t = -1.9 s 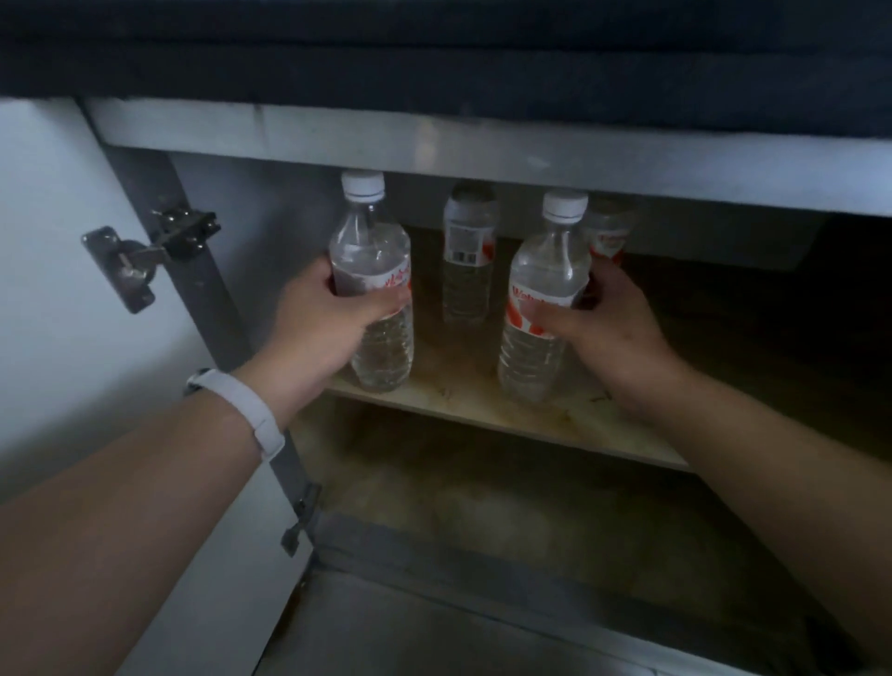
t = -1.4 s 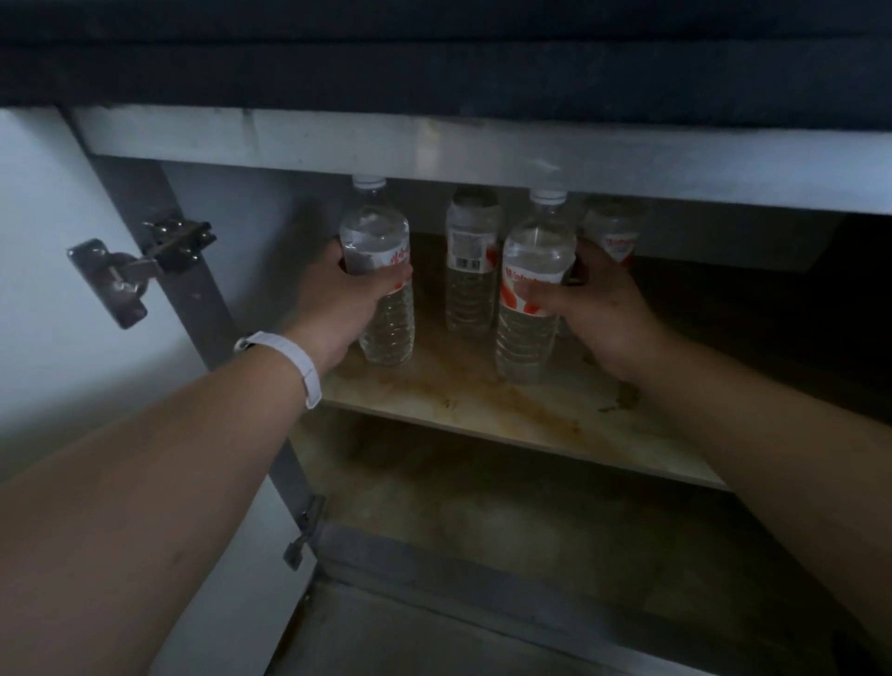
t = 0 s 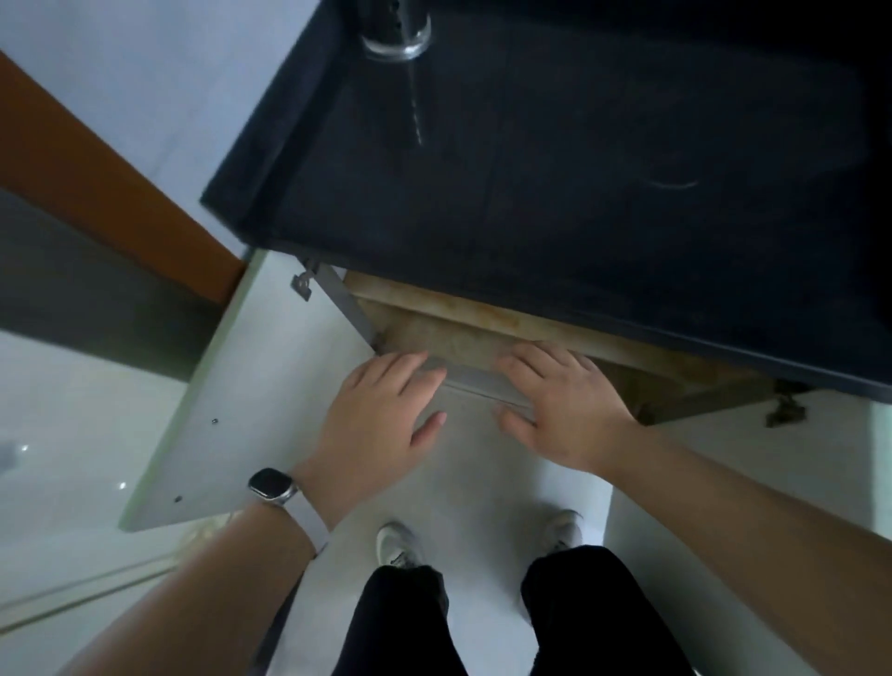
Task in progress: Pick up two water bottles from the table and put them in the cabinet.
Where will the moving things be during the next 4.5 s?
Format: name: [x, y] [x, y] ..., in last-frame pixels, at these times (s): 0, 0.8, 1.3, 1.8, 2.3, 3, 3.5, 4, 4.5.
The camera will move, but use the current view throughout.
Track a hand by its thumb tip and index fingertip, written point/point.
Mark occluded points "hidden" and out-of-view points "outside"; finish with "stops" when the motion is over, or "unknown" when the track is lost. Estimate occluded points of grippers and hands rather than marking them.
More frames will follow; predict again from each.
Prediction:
left hand: [435, 413]/[429, 379] [581, 497]/[594, 369] unknown
right hand: [499, 409]/[501, 360] outside/[818, 477] unknown

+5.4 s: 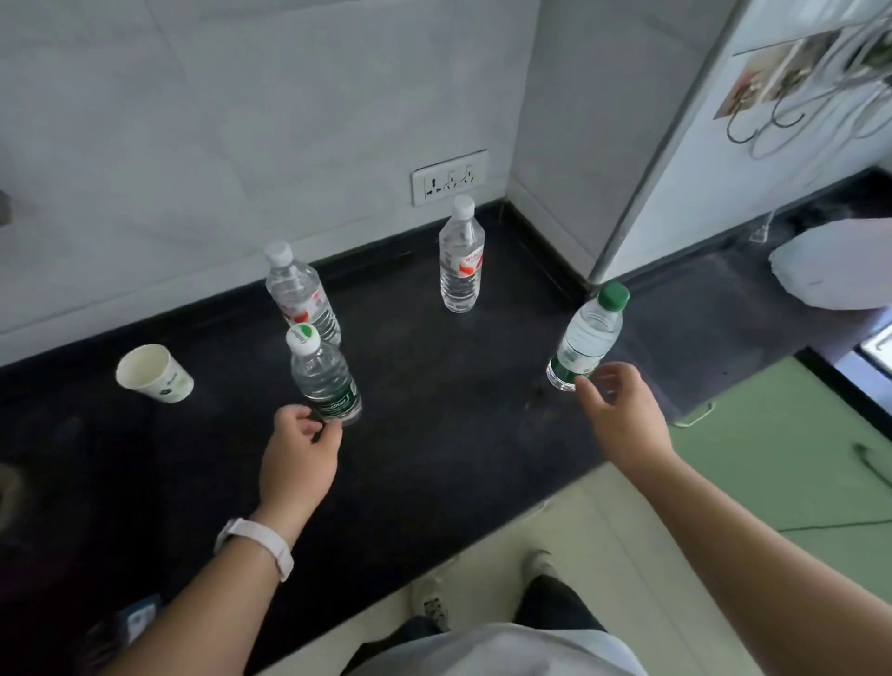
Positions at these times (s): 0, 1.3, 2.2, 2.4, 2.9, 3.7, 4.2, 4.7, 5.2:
water bottle with dark green label and white cap: [325, 379] [365, 451] outside hidden hidden hidden hidden hidden hidden
water bottle with green cap: [585, 339] [534, 348] outside outside hidden hidden hidden hidden hidden
left hand: [337, 418]/[313, 412] [406, 446]/[358, 445] outside unknown
right hand: [575, 378]/[597, 376] [534, 379]/[538, 340] outside outside unknown

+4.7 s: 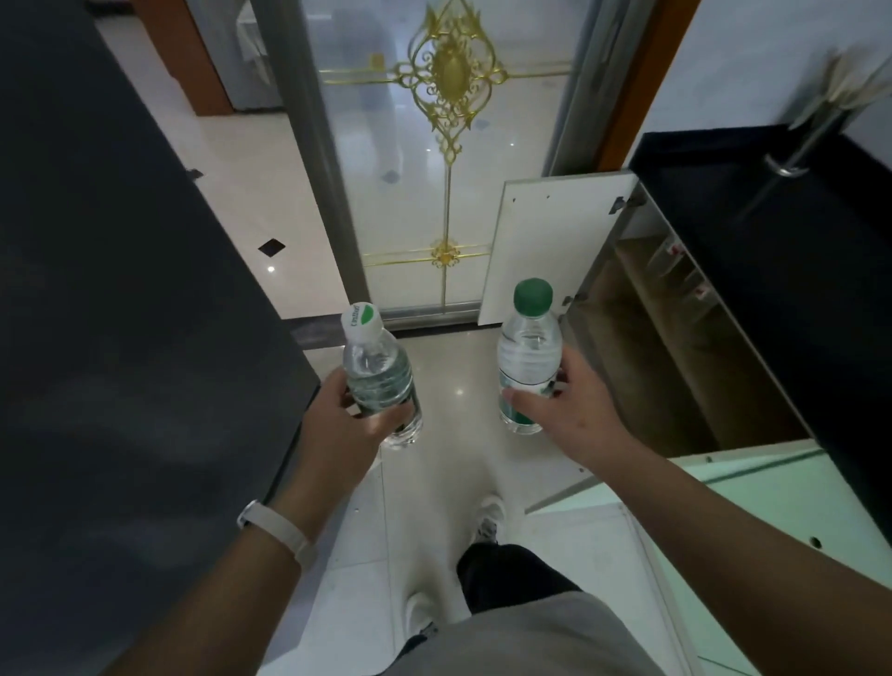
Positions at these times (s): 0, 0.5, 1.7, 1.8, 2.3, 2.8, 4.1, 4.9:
water bottle with dark green label and white cap: [381, 379] [467, 219] [605, 155] [607, 165] [604, 229] [599, 288] [685, 268] [690, 270]
water bottle with green cap: [528, 358] [565, 217] [667, 171] [665, 179] [646, 240] [626, 295] [706, 303] [717, 314]
left hand: [406, 413]/[383, 377] [478, 256]/[460, 226] [600, 177]/[600, 174] [602, 186]/[602, 184] [597, 252]/[600, 239] [595, 306]/[598, 292] [688, 279]/[697, 263] [676, 284]/[688, 266]
right hand: [501, 393]/[522, 350] [539, 248]/[556, 231] [636, 201]/[667, 204] [635, 208]/[665, 212] [621, 258]/[642, 267] [610, 309]/[629, 307] [704, 307]/[732, 309] [705, 323]/[730, 328]

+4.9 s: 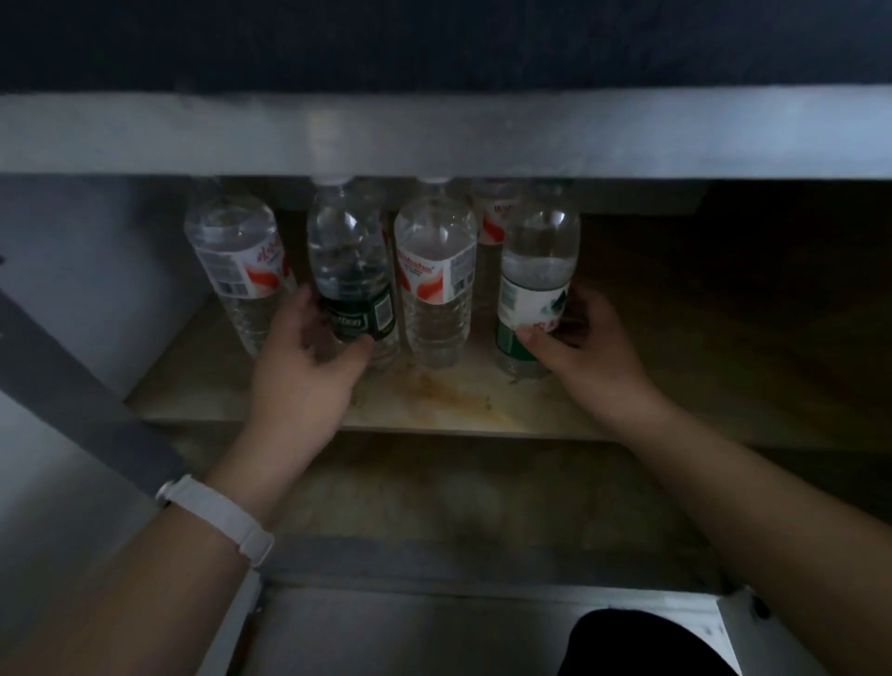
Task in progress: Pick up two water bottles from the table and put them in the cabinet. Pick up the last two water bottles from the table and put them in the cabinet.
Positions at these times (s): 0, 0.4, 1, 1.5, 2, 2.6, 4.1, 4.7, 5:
left hand: [367, 332]/[333, 280] [341, 470]/[336, 421] outside/[115, 588] unknown
right hand: [517, 326]/[551, 284] [483, 429]/[480, 394] [386, 657]/[416, 466] unknown

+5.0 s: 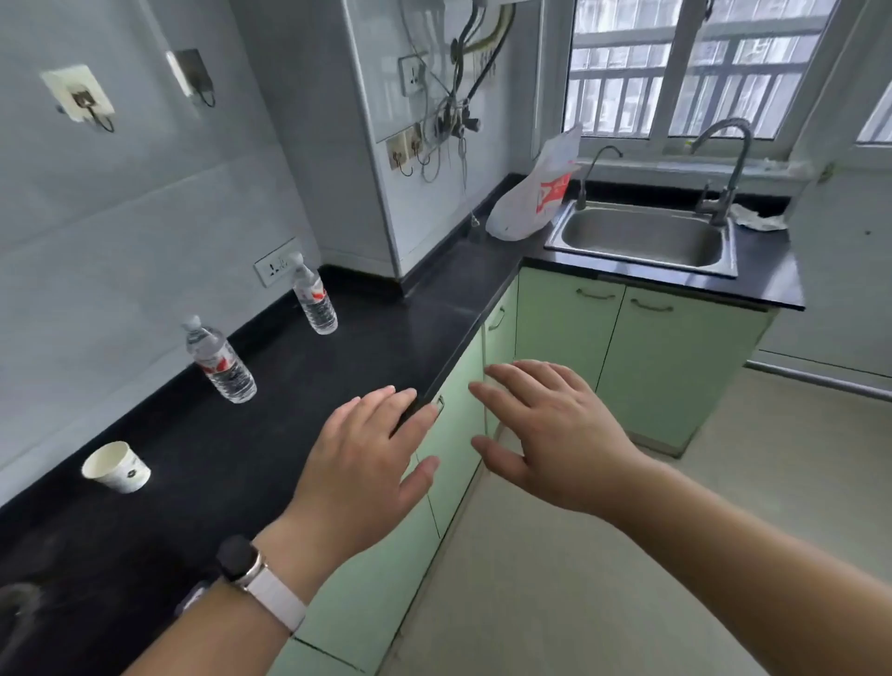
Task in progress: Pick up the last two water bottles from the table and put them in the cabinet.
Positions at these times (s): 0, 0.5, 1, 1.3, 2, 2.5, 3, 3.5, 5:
clear water bottle with red-and-white label: [220, 362] [220, 362] [220, 362] [220, 362] [220, 362] [216, 365] [227, 354] [250, 354] outside
clear water bottle with red-and-white label: [314, 295] [314, 295] [314, 295] [314, 295] [314, 295] [308, 296] [312, 296] [309, 300] outside
left hand: [428, 454]/[420, 411] [383, 386]/[369, 363] [317, 327]/[308, 317] [285, 328]/[274, 321] [239, 365]/[208, 379] [234, 365]/[203, 370] [245, 353]/[217, 355] [269, 353]/[243, 357] outside
right hand: [479, 440]/[482, 390] [432, 357]/[426, 332] [354, 305]/[353, 290] [328, 303]/[324, 289] [320, 292]/[323, 279] [308, 300]/[300, 285] [307, 298]/[304, 284] [310, 303]/[300, 287] outside

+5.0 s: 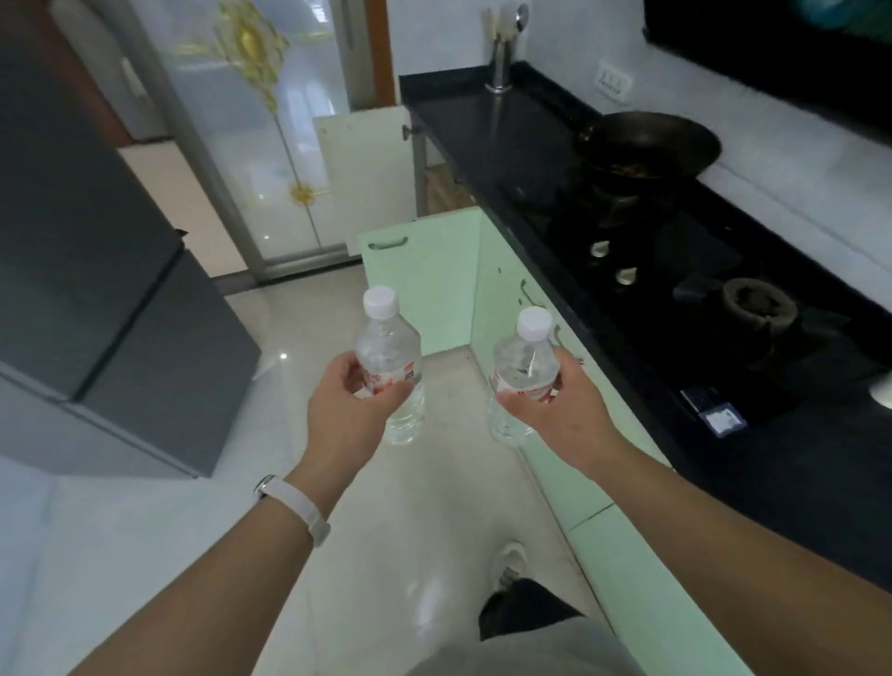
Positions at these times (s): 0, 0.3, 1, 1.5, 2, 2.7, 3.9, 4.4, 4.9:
clear water bottle with red-and-white label: [390, 367] [347, 298] [306, 199] [211, 168] [195, 139] [256, 83] [362, 97] [400, 168] [426, 199]
clear water bottle with red-and-white label: [523, 379] [451, 310] [396, 195] [296, 158] [261, 125] [312, 93] [384, 114] [415, 185] [435, 213]
left hand: [411, 382]/[382, 360] [366, 307]/[339, 301] [324, 203]/[299, 207] [228, 173]/[212, 176] [210, 149]/[194, 141] [265, 96]/[256, 84] [359, 101]/[365, 102] [398, 177]/[404, 168] [422, 205]/[431, 200]
right hand: [499, 393]/[521, 354] [434, 322]/[448, 293] [383, 200]/[391, 187] [277, 162]/[297, 157] [243, 129]/[263, 122] [297, 91]/[315, 87] [372, 107]/[392, 113] [407, 183]/[419, 181] [430, 211]/[439, 207]

